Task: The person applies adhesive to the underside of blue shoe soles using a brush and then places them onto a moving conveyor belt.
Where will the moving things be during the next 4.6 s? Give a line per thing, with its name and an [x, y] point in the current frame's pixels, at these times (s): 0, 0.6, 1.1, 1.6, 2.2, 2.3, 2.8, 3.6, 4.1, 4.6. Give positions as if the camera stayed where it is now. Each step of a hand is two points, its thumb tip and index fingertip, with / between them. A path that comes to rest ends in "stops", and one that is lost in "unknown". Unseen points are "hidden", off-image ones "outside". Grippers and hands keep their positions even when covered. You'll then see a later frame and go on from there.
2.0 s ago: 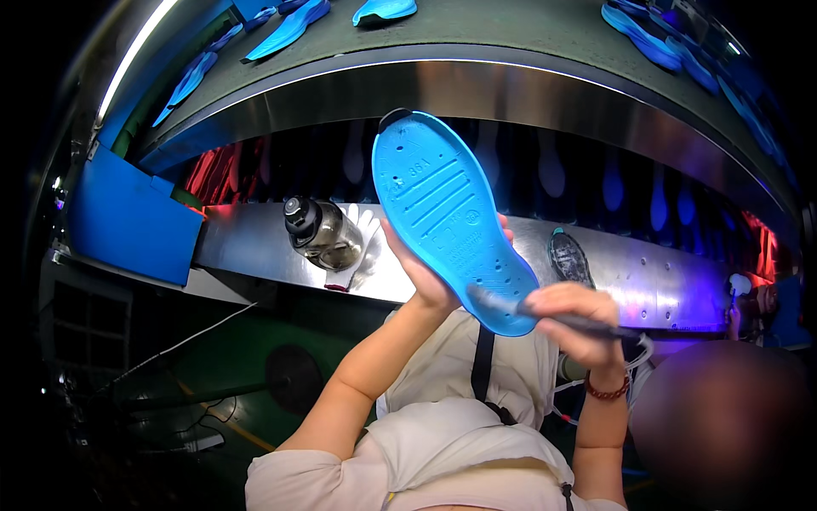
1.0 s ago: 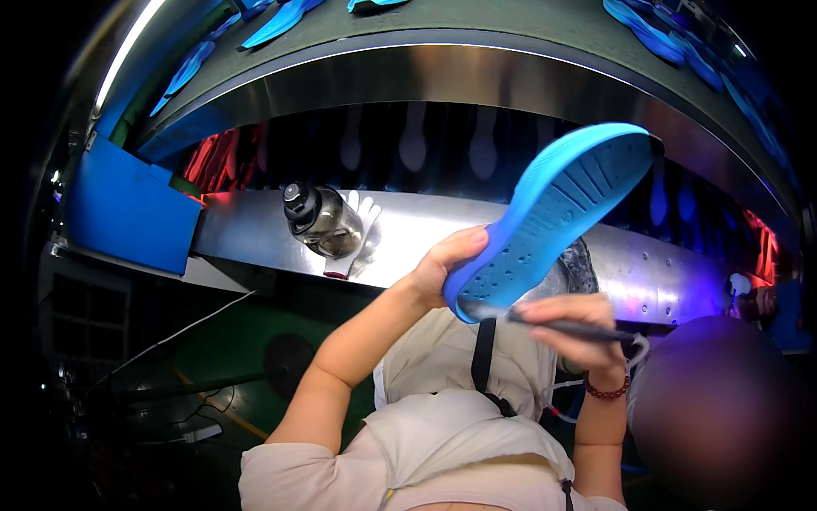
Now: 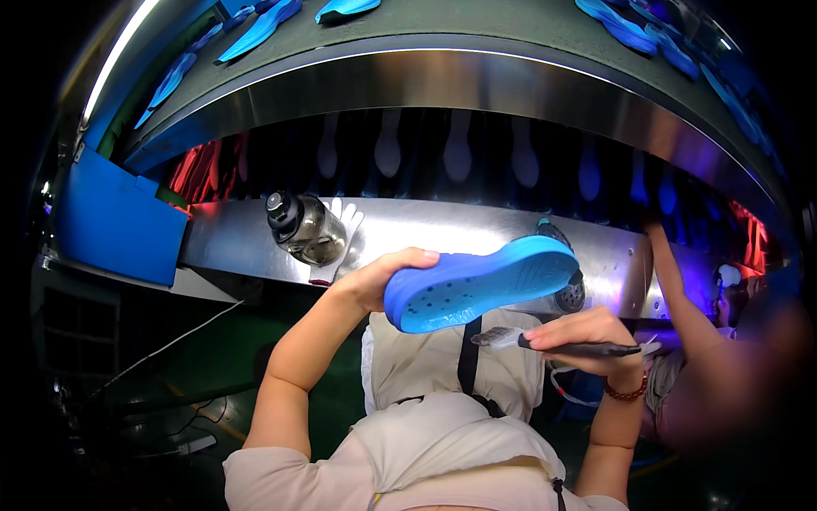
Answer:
black-handled glue brush: [562, 344] [539, 291] [517, 315] [545, 318] [548, 326] [531, 331] [525, 343] [578, 320] [550, 297] [525, 287]
blue shoe sole: [480, 284] [473, 276] [459, 261] [453, 220] [478, 186] [484, 183] [524, 265] [488, 293] [517, 262] [485, 269]
left hand: [435, 252]/[468, 266] [427, 224]/[496, 234] [398, 216]/[477, 207] [386, 185]/[464, 181] [407, 209]/[465, 195] [411, 206]/[474, 197] [483, 235]/[512, 248] [468, 262]/[478, 274] [464, 246]/[495, 252] [465, 254]/[493, 258]
right hand: [546, 354]/[539, 340] [521, 294]/[519, 278] [501, 320]/[499, 303] [538, 327]/[535, 308] [524, 336]/[525, 316] [517, 340]/[514, 321] [523, 355]/[509, 341] [569, 328]/[559, 314] [544, 300]/[534, 286] [510, 277]/[520, 254]

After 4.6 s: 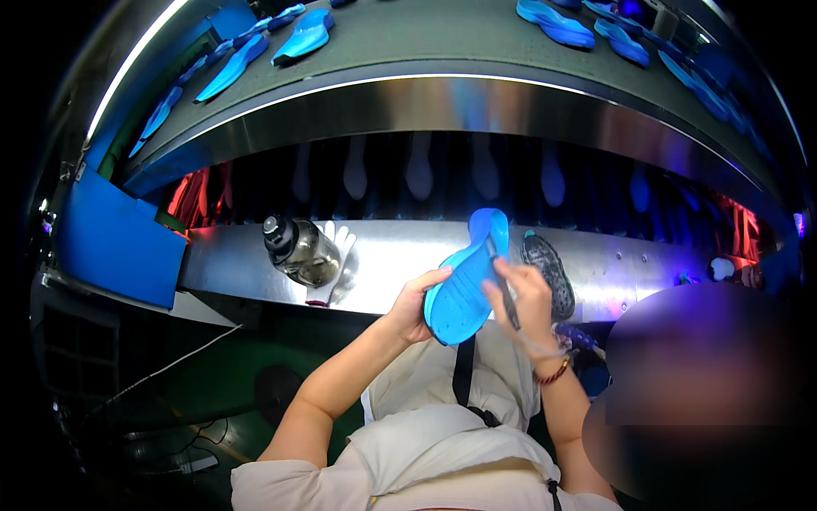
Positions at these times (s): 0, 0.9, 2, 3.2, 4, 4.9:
black-handled glue brush: [506, 294] [580, 284] [589, 271] [538, 246] [556, 278] [556, 286]
blue shoe sole: [466, 278] [363, 2] stops
blue shoe sole: [557, 24] [557, 24] [459, 273] [480, 273] [487, 266] [449, 208]
left hand: [447, 266]/[474, 268] [585, 23]/outside [428, 262]/[481, 277] [429, 236]/[499, 247] [436, 229]/[506, 240] [378, 209]/[479, 190]
right hand: [491, 285]/[499, 263] [581, 288]/[579, 272] [588, 270]/[588, 260] [522, 246]/[517, 233] [542, 286]/[538, 266] [541, 292]/[542, 276]

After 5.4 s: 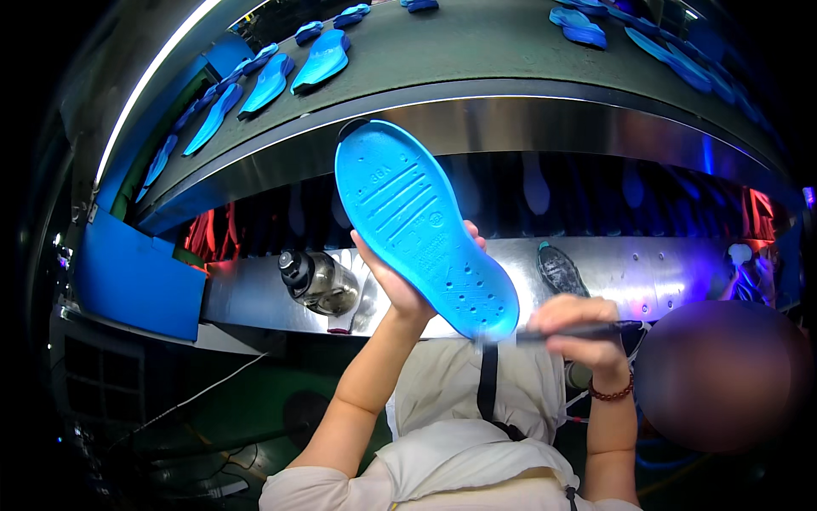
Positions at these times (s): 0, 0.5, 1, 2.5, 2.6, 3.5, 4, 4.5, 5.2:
black-handled glue brush: [551, 335] [534, 318] [564, 356] [536, 322] [520, 333] [527, 349] [537, 342] [546, 375] [570, 286]
blue shoe sole: [421, 230] [487, 209] [541, 291] [472, 299] [468, 298] [469, 207] [496, 205] [523, 312] [515, 282]
left hand: [347, 237]/[446, 203] [414, 263]/[484, 244] [480, 283]/[512, 291] [395, 259]/[476, 245] [391, 259]/[473, 242] [401, 260]/[460, 230] [417, 241]/[476, 227] [484, 283]/[508, 298] [462, 277]/[500, 280]
right hand: [544, 349]/[543, 330] [522, 328]/[518, 309] [546, 372]/[537, 356] [520, 333]/[518, 318] [513, 345]/[510, 331] [518, 350]/[518, 331] [518, 356]/[512, 338] [537, 378]/[524, 371] [569, 292]/[560, 281]

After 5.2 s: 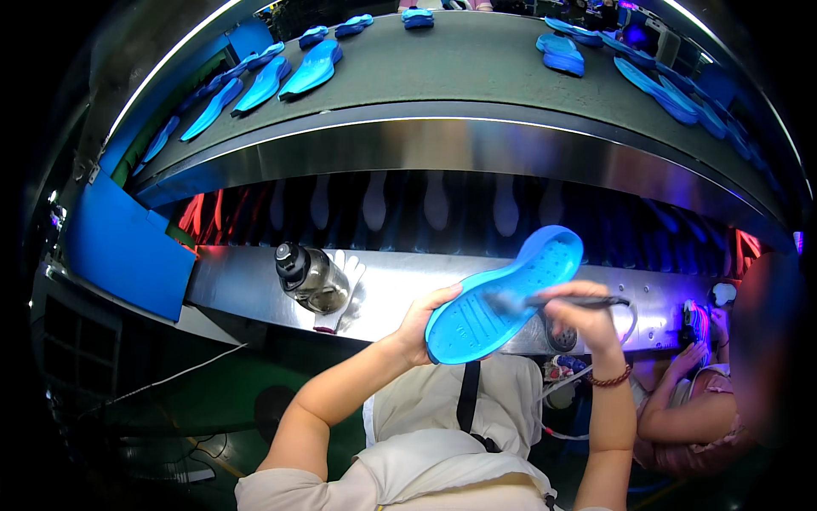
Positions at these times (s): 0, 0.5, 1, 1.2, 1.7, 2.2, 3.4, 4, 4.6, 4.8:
black-handled glue brush: [557, 301] [593, 297] [595, 296] [601, 300] [604, 308] [614, 291] [538, 259] [523, 278] [530, 299] [542, 299]
blue shoe sole: [504, 296] [476, 131] [402, 49] stops
blue shoe sole: [560, 54] [560, 54] [560, 54] [552, 51] [559, 73] [522, 179] [491, 306] [479, 299] [482, 293] [479, 287]
left hand: [459, 285]/[492, 292] [397, 136]/[463, 129] [578, 63]/[545, 28] [562, 87]/[551, 56] [580, 106]/[569, 92] [452, 237]/[500, 221] [445, 271]/[510, 280] [428, 262]/[493, 266] [426, 258]/[494, 265] [426, 255]/[493, 260]
right hand: [555, 307]/[548, 296] [593, 299]/[588, 287] [600, 298]/[596, 286] [600, 297]/[597, 285] [606, 305]/[604, 295] [616, 291]/[614, 279] [522, 261]/[518, 250] [510, 288]/[503, 270] [515, 307]/[508, 291] [525, 309]/[520, 289]

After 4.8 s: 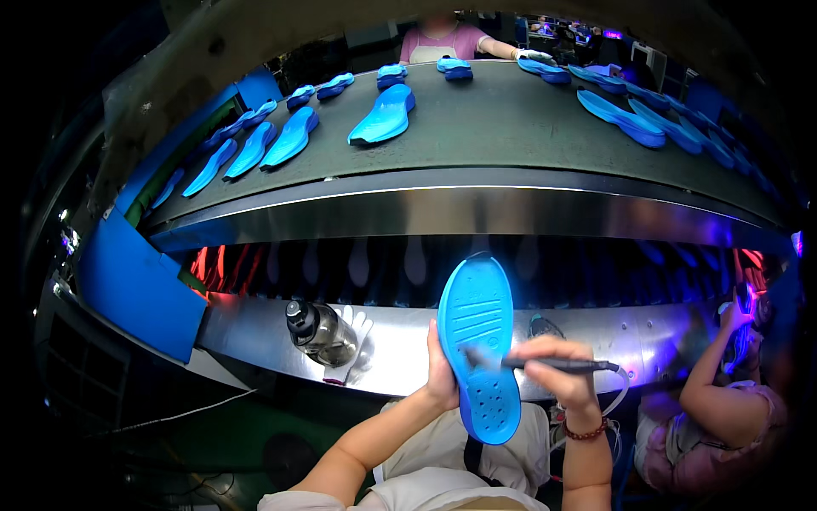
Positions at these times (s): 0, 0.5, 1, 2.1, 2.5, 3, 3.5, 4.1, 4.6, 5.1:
black-handled glue brush: [536, 363] [542, 390] [542, 412] [550, 407] [558, 412] [558, 391] [528, 438] [488, 402] [513, 386] [543, 378]
blue shoe sole: [480, 347] [470, 326] [431, 304] [530, 353] [504, 371] [472, 339] [464, 342] [471, 312] [448, 320] [454, 282]
left hand: [428, 320]/[493, 320] [408, 308]/[495, 304] [368, 301]/[453, 276] [484, 339]/[514, 346] [467, 340]/[496, 357] [423, 301]/[482, 311] [417, 306]/[479, 303] [416, 296]/[476, 282] [383, 298]/[454, 282] [385, 248]/[468, 238]
right hand: [521, 373]/[516, 355] [532, 390]/[525, 373] [525, 407]/[521, 394] [535, 416]/[523, 404] [551, 423]/[538, 412] [546, 398]/[542, 380] [512, 429]/[506, 418] [490, 359]/[484, 343] [500, 385]/[495, 367] [539, 391]/[534, 371]

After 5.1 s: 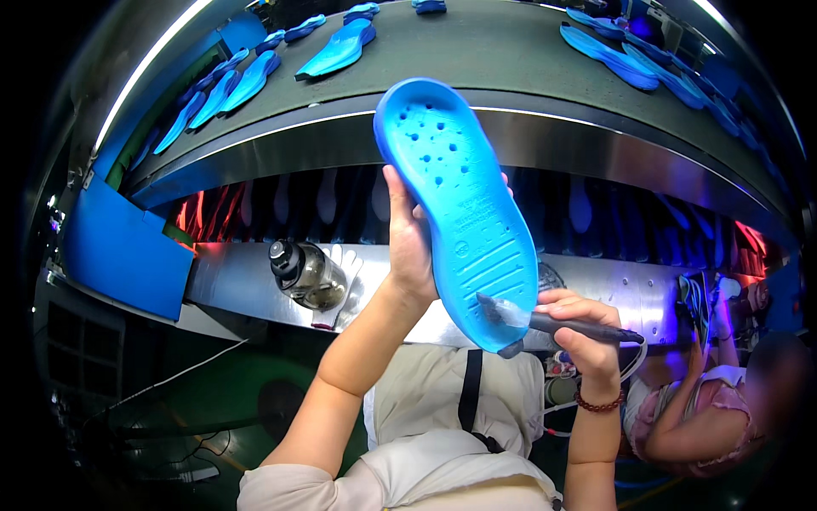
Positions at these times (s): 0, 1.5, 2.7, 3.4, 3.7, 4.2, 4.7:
black-handled glue brush: [559, 324] [581, 371] [593, 291] [566, 277] [563, 271] [565, 266] hidden
blue shoe sole: [460, 215] [533, 314] [424, 41] stops
left hand: [380, 174]/[475, 163] [530, 282]/[526, 301] [401, 76]/[464, 65] [393, 134]/[381, 110] [399, 132]/[385, 109] [402, 132]/[393, 107] [422, 127]/[413, 106]
right hand: [555, 340]/[550, 317] [574, 372]/[557, 364] [600, 292]/[593, 277] [561, 272]/[555, 264] [556, 265]/[553, 261] [574, 259]/[563, 258] [571, 201]/[612, 159]

